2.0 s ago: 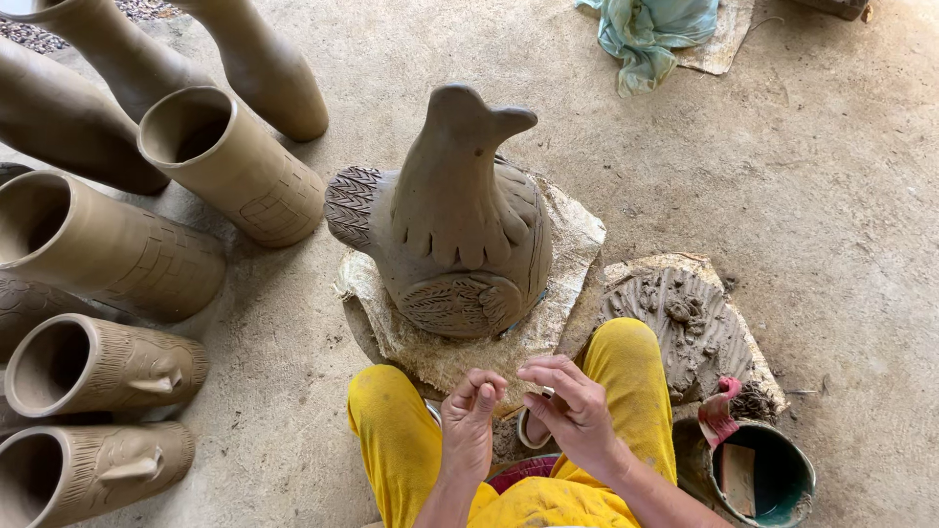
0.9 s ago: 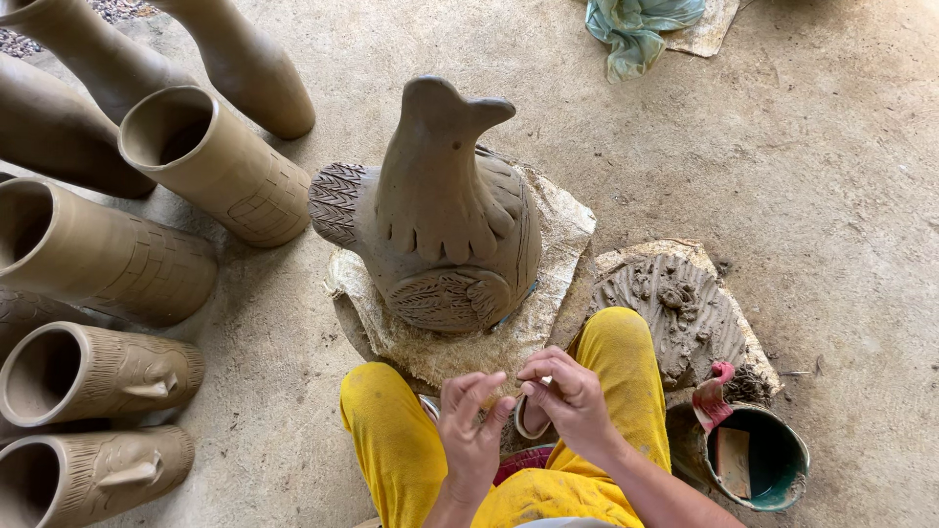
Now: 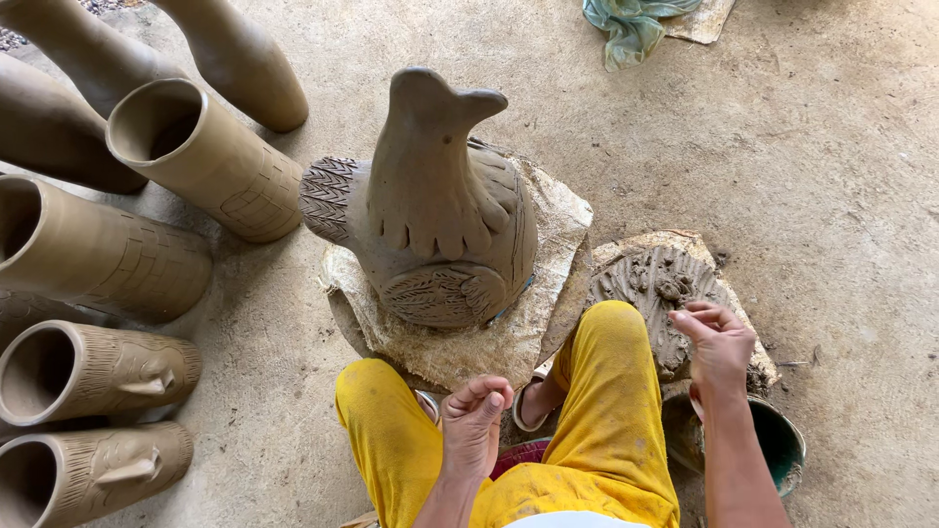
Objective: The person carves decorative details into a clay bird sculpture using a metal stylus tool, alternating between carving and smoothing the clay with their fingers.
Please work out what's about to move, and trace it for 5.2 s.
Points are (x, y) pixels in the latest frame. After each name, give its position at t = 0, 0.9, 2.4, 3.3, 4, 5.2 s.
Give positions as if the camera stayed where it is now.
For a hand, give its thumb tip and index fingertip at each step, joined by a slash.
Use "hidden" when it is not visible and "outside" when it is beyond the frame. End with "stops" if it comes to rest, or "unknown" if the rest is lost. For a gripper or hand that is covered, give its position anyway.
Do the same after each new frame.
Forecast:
left hand: (503, 398)/(496, 382) (496, 394)/(500, 385) (514, 401)/(508, 380) (503, 402)/(478, 367) (496, 406)/(491, 399) (512, 405)/(497, 398)
right hand: (679, 315)/(686, 315) (655, 317)/(659, 308) (526, 395)/(525, 364) (536, 387)/(530, 381) (548, 393)/(538, 393) (539, 396)/(540, 382)

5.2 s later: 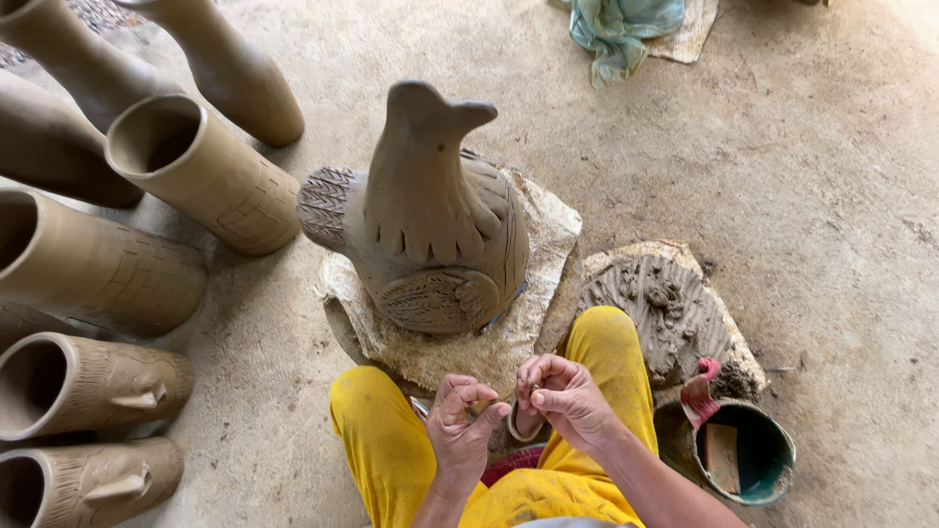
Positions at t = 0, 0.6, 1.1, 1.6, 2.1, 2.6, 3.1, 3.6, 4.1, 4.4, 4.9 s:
small piece of clay: (521, 393) (514, 350) (512, 342) (510, 337) (511, 336) (511, 329) (515, 328) hidden hidden hidden hidden
left hand: (510, 406)/(495, 399) (512, 360)/(496, 350) (506, 357)/(491, 349) (505, 348)/(493, 339) (505, 361)/(488, 350) (497, 345)/(491, 334) (492, 336)/(491, 327) (488, 344)/(480, 333) (457, 220)/(449, 211) (456, 181)/(443, 173) (454, 174)/(444, 166)
right hand: (536, 395)/(537, 383) (527, 353)/(527, 342) (543, 325)/(527, 334) (524, 342)/(523, 326) (533, 336)/(523, 336) (537, 329)/(524, 326) (531, 335)/(527, 325) (517, 372)/(524, 375) (516, 376)/(524, 377) (518, 381)/(526, 383) (510, 387)/(519, 385)

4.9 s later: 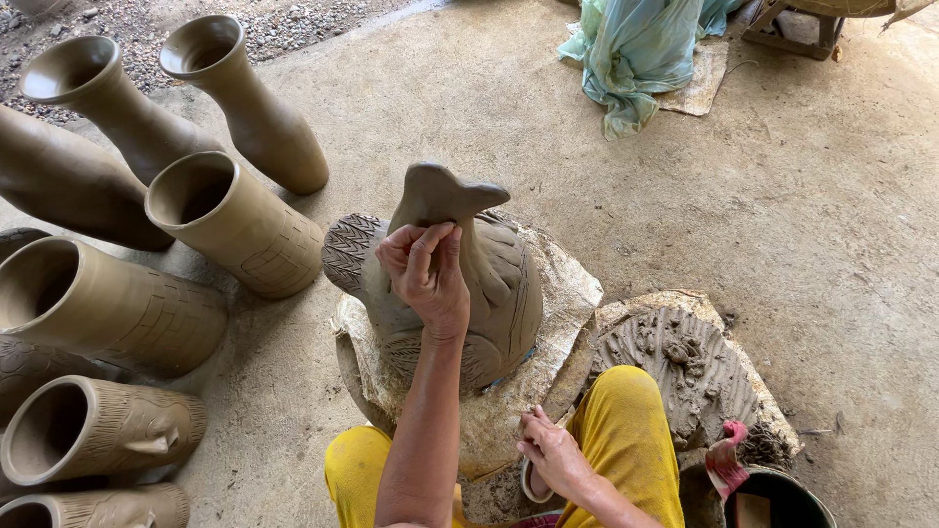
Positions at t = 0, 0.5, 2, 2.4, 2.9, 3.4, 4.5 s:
sack-covered pottery turntable: (491, 408) (491, 408) (478, 405) (475, 405) (467, 404) (463, 406) (457, 397)
left hand: (462, 231)/(452, 224) (458, 227)/(423, 223) (461, 231)/(353, 176) (450, 228)/(362, 168) (333, 297)/(306, 273) (514, 497)/(498, 439) (502, 474)/(479, 429)
right hand: (517, 440)/(526, 439) (515, 451)/(521, 442) (499, 458)/(509, 463) (490, 465)/(496, 468) (526, 405)/(520, 414) (541, 379)/(530, 381) (537, 403)/(532, 391)

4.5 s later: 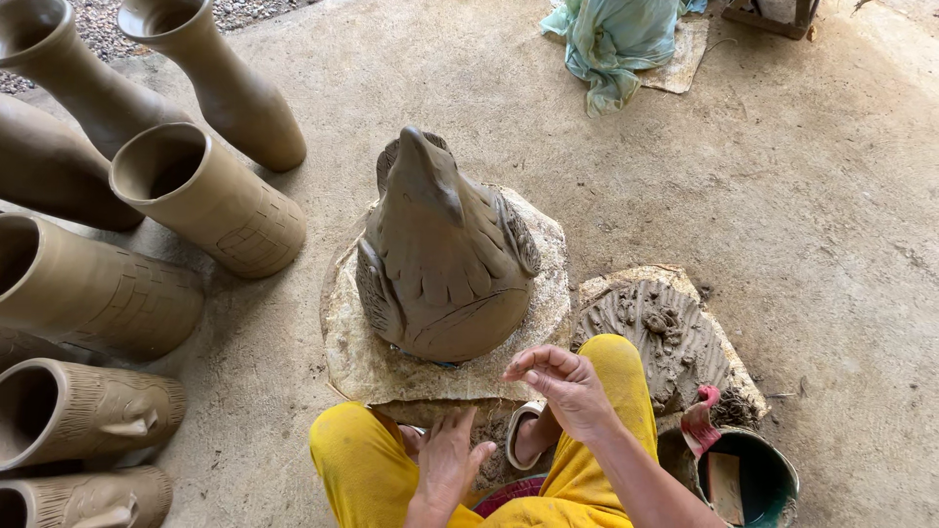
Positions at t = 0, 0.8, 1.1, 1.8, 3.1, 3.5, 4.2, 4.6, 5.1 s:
clay bird sculpture: (445, 252) (442, 256) (443, 258) (454, 257) (435, 253) (430, 255) (426, 262) (434, 264) (434, 266)
small piece of clay: (509, 374) (506, 379) (502, 347) (516, 314) (450, 208) (444, 207) (438, 213) (432, 219) hidden
left hand: (494, 450)/(470, 408) (508, 461)/(485, 415) (503, 468)/(479, 420) (420, 411)/(405, 391) (372, 411)/(362, 398) stops
right hand: (528, 378)/(523, 366) (536, 364)/(524, 376) (525, 351)/(522, 345) (529, 330)/(536, 312) (447, 219)/(451, 210) (440, 219)/(446, 210) (434, 222)/(438, 219) (445, 230)/(452, 153) (432, 225)/(446, 159)

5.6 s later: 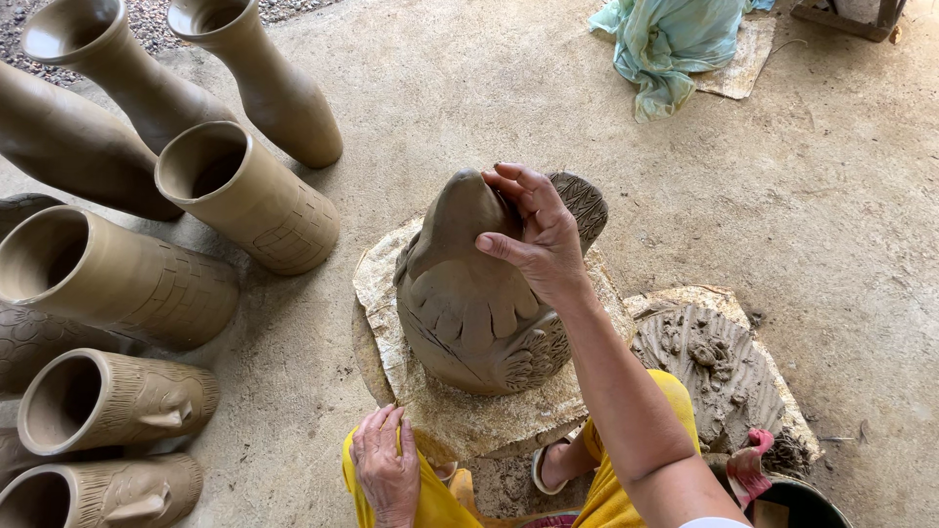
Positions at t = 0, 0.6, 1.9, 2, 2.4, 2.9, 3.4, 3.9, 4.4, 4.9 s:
clay bird sculpture: (481, 290) (484, 289) (478, 287) (478, 286) (479, 287) (481, 282) (480, 283) (476, 281) (470, 251) (467, 268)
left hand: (405, 423)/(396, 411) (494, 480)/(470, 438) (529, 496)/(531, 467) (525, 483)/(529, 466) (410, 314)/(397, 271) (427, 238)/(422, 199) (464, 235)/(418, 168) (390, 262)/(366, 232) (368, 413)/(366, 409) (509, 490)/(465, 430)
right hand: (480, 243)/(499, 169) (488, 262)/(504, 170) (503, 227)/(511, 153) (517, 221)/(518, 150) (530, 226)/(521, 177) (520, 240)/(524, 187) (520, 241)/(518, 194) (526, 255)/(519, 199) (619, 348)/(622, 330) (570, 377)/(569, 352)

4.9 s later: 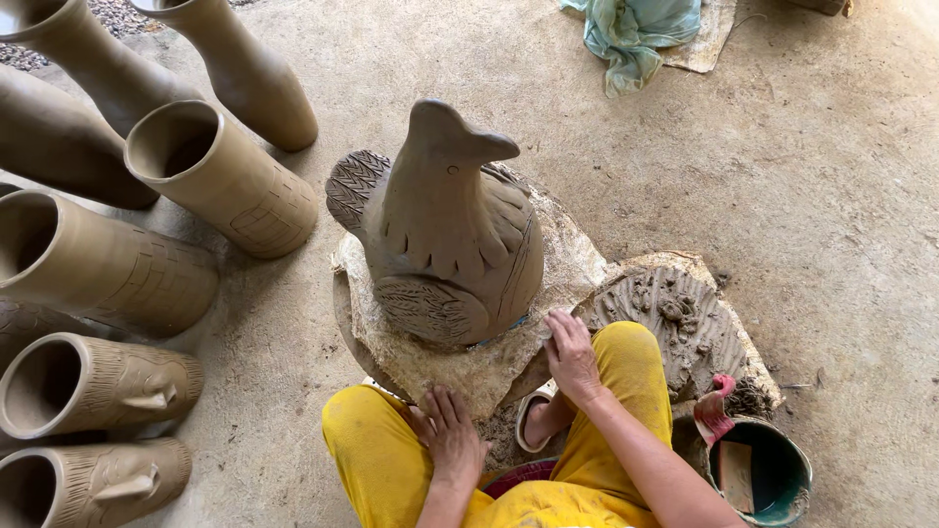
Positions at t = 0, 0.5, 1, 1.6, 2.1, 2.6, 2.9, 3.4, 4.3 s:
clay bird sculpture: (446, 235) (443, 233) (471, 212) stops
sack-covered pottery turntable: (462, 362) (460, 362) (477, 342) stops
left hand: (491, 446)/(448, 392) (496, 459)/(469, 395) (491, 457)/(482, 390) (489, 452)/(477, 383) (480, 463)/(464, 390) (481, 461)/(464, 389) (484, 460)/(464, 392) (324, 388)/(303, 370) outside
right hand: (547, 338)/(545, 314) (545, 328)/(547, 300) (714, 324)/(716, 317) (639, 314)/(641, 297) (633, 291)/(631, 274) (641, 294)/(638, 296) (642, 321)/(640, 320) (661, 301)/(689, 291) (664, 333)/(679, 326)

